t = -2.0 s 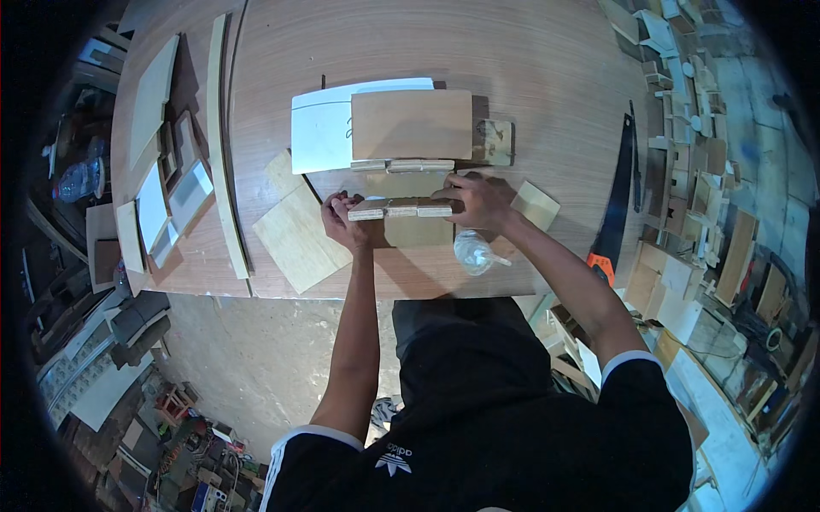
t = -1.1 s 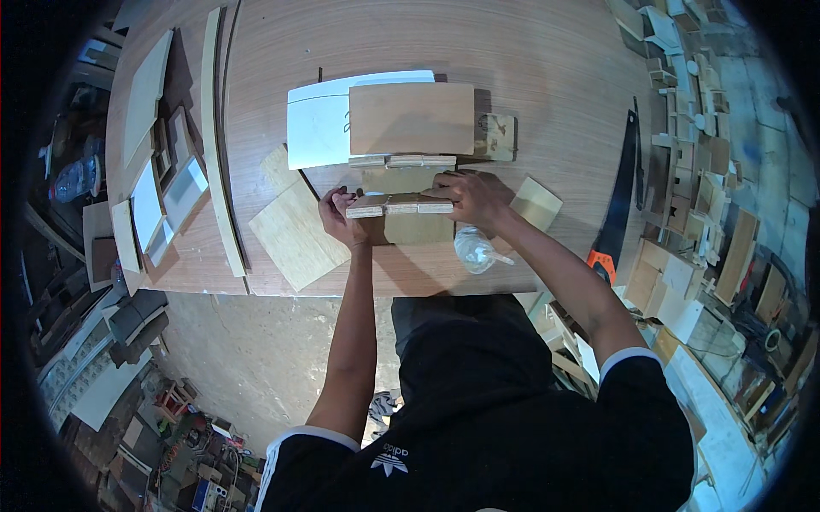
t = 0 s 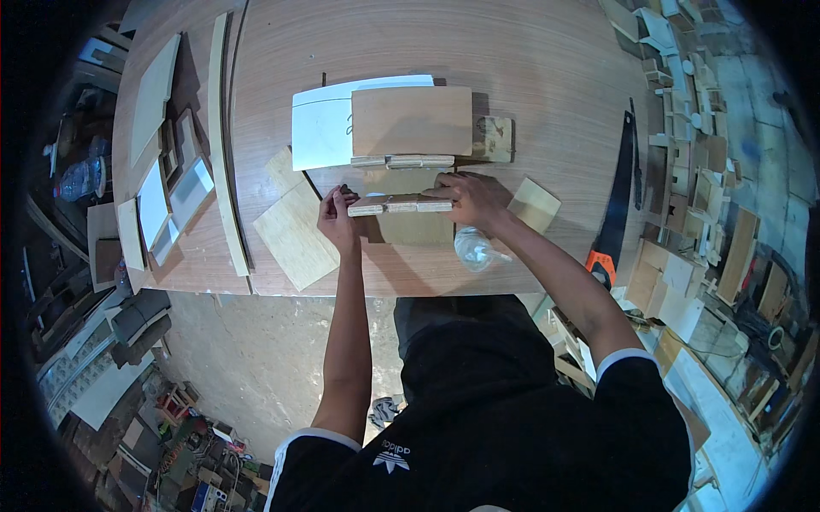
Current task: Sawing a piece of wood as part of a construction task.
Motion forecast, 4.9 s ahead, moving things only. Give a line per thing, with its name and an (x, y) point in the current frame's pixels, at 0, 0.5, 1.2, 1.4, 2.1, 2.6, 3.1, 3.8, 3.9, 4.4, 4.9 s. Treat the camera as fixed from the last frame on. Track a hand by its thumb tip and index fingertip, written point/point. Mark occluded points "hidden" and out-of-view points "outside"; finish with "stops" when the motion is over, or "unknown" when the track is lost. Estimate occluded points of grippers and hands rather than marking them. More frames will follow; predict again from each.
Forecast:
left hand: (336, 193)/(338, 185) (333, 203)/(340, 209) (345, 202)/(353, 201) (346, 202)/(353, 201) (337, 211)/(353, 198) (340, 198)/(361, 187) (377, 212)/(374, 187) (400, 214)/(403, 202) stops
right hand: (439, 212)/(426, 192) (459, 210)/(455, 187) (451, 212)/(450, 202) (451, 212)/(446, 200) (495, 194)/(492, 184) (485, 192)/(484, 180) (435, 220)/(434, 194) (426, 213)/(424, 197) (426, 213)/(424, 197) (435, 208)/(430, 199) (434, 206)/(429, 199)

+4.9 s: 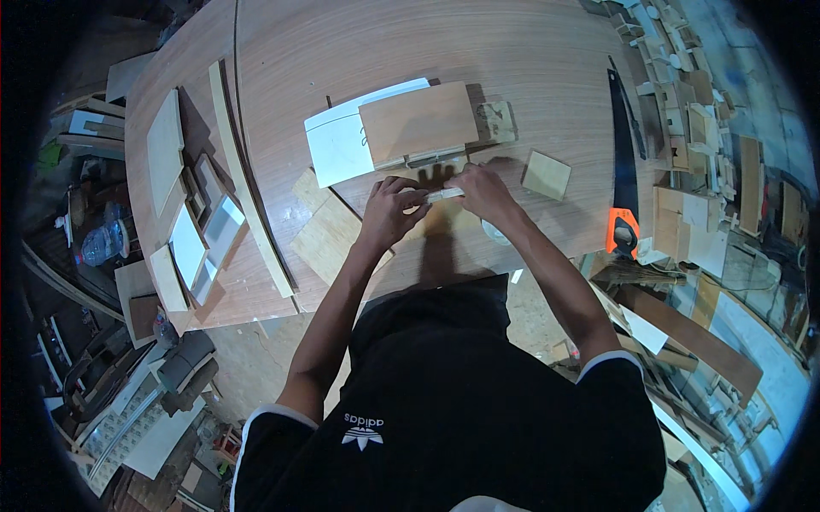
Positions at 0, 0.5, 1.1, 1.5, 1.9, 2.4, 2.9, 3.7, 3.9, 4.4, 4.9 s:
hand saw with orange handle: (624, 169) (624, 169) (624, 169) (624, 169) (624, 169) (624, 169) (624, 169) (623, 406) (606, 409) (613, 339) (622, 311)
L-shaped plywood board: (327, 234) (327, 234) (327, 234) (340, 247) (338, 249) (315, 264) (272, 251) (623, 297) (606, 265) (617, 240) (614, 236)
left hand: (425, 207)/(425, 197) (428, 209)/(423, 192) (323, 212)/(317, 212) (340, 199)/(312, 200) (365, 208)/(316, 208) (331, 232)/(296, 217) (276, 222)/(185, 157) (552, 280)/(598, 298) (540, 249)/(579, 274) (562, 231)/(606, 244) (578, 243)/(608, 235)
right hand: (455, 196)/(449, 191) (457, 199)/(449, 182) (483, 208)/(481, 192) (450, 263)/(446, 255) (498, 250)/(494, 240) (589, 237)/(591, 230) (601, 238)/(610, 223) (587, 430)/(587, 431) (565, 425)/(564, 427) (587, 353)/(587, 353) (602, 328)/(603, 326)

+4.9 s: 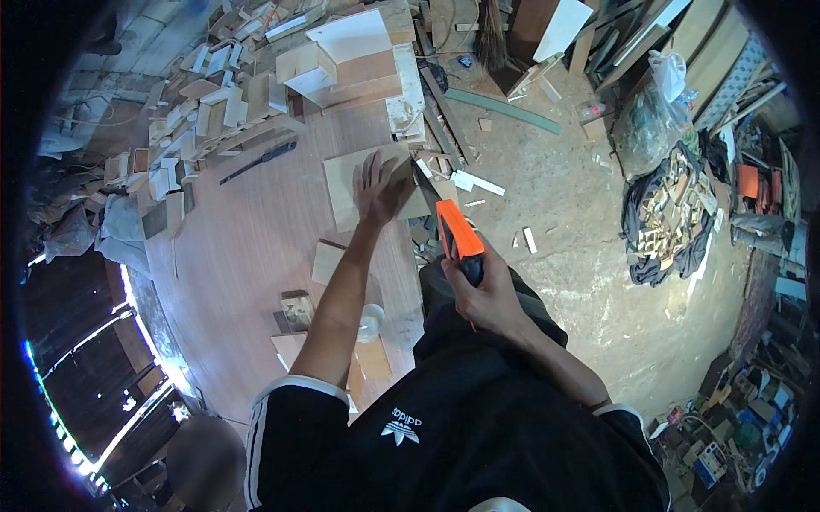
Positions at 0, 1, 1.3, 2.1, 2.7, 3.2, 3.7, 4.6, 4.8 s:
hand saw with orange handle: (442, 211) (422, 212) (428, 214) (425, 200) (423, 202) (423, 201) (418, 200) (429, 208) (425, 195)
right hand: (447, 266)/(453, 253) (406, 275)/(415, 259) (415, 279)/(427, 265) (415, 273)/(417, 261) (415, 271)/(419, 265) (414, 269)/(418, 266) (412, 266)/(414, 259) (421, 265)/(426, 261) (418, 255)/(421, 250)

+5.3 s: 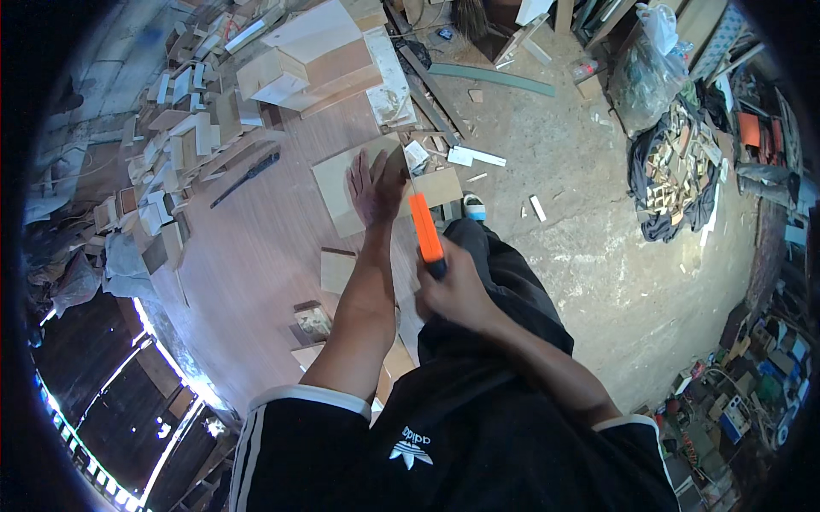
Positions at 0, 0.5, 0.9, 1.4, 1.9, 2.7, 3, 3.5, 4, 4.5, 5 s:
hand saw with orange handle: (419, 202) (423, 193) (416, 167) (412, 188) (419, 212) (410, 133) (416, 161) (406, 170) (410, 176) (411, 164) (412, 158)
right hand: (419, 267)/(422, 262) (423, 239)/(429, 235) (415, 219)/(420, 216) (414, 238)/(417, 236) (417, 258)/(419, 254) (393, 151)/(398, 146) (381, 132)/(389, 134) (374, 139)/(381, 141) (387, 150)/(390, 149) (388, 153)/(391, 155) (388, 131)/(395, 138)

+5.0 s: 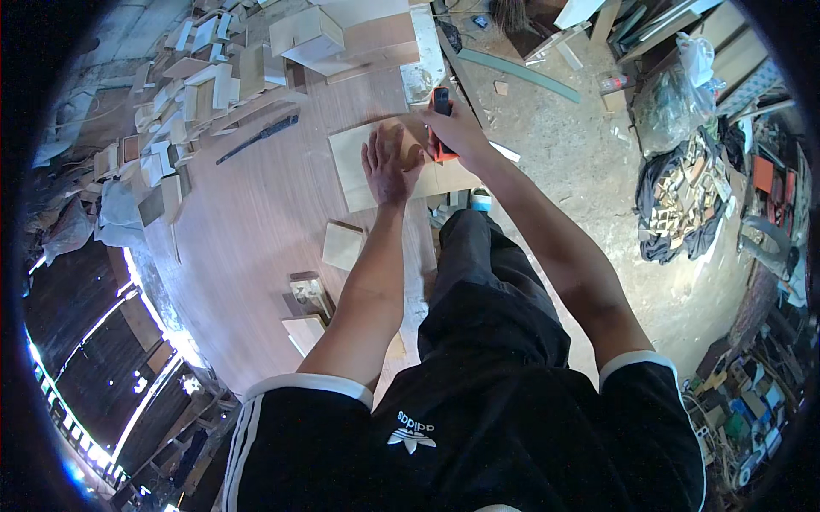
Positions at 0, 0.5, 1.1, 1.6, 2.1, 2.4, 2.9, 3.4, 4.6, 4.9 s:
hand saw with orange handle: (439, 143) (437, 136) (440, 153) (445, 165) (446, 193) (441, 188) (440, 178) (443, 154) (462, 181) (455, 185)
right hand: (419, 111)/(425, 120) (429, 166)/(432, 161) (438, 200)/(438, 187) (440, 209)/(444, 200) (441, 232)/(444, 226) (440, 227)/(440, 214) (438, 224)/(437, 210) (438, 196)/(438, 192) (449, 230)/(454, 213) (448, 240)/(456, 218)

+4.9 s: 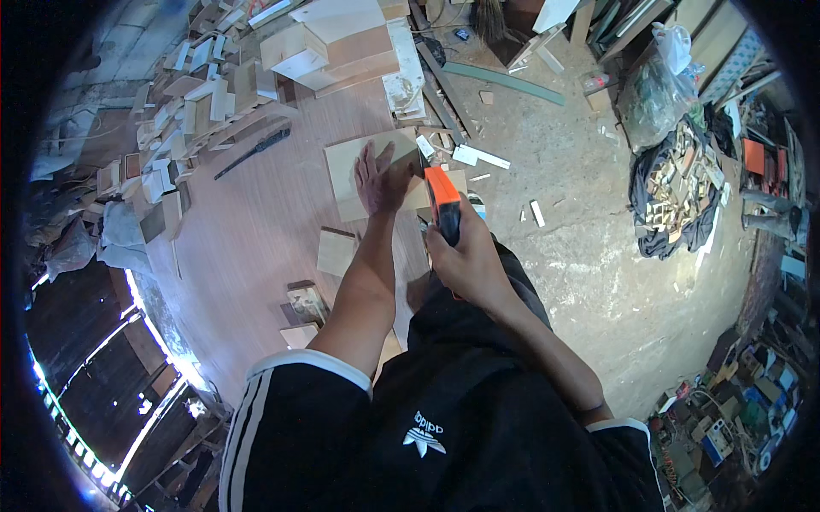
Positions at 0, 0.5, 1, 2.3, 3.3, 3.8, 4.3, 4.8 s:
hand saw with orange handle: (436, 178) (422, 176) (416, 146) (429, 132) (421, 182) (420, 163) (434, 136) (432, 164)
L-shaped plywood board: (381, 174) (371, 172) (374, 170) (388, 161) (367, 175) (377, 169) (388, 159) (374, 169)
right hand: (432, 231)/(440, 210) (424, 235)/(431, 204) (411, 177)/(419, 166) (420, 177)/(418, 158) (421, 227)/(418, 193) (425, 215)/(423, 189) (430, 187)/(429, 167) (430, 201)/(431, 191)

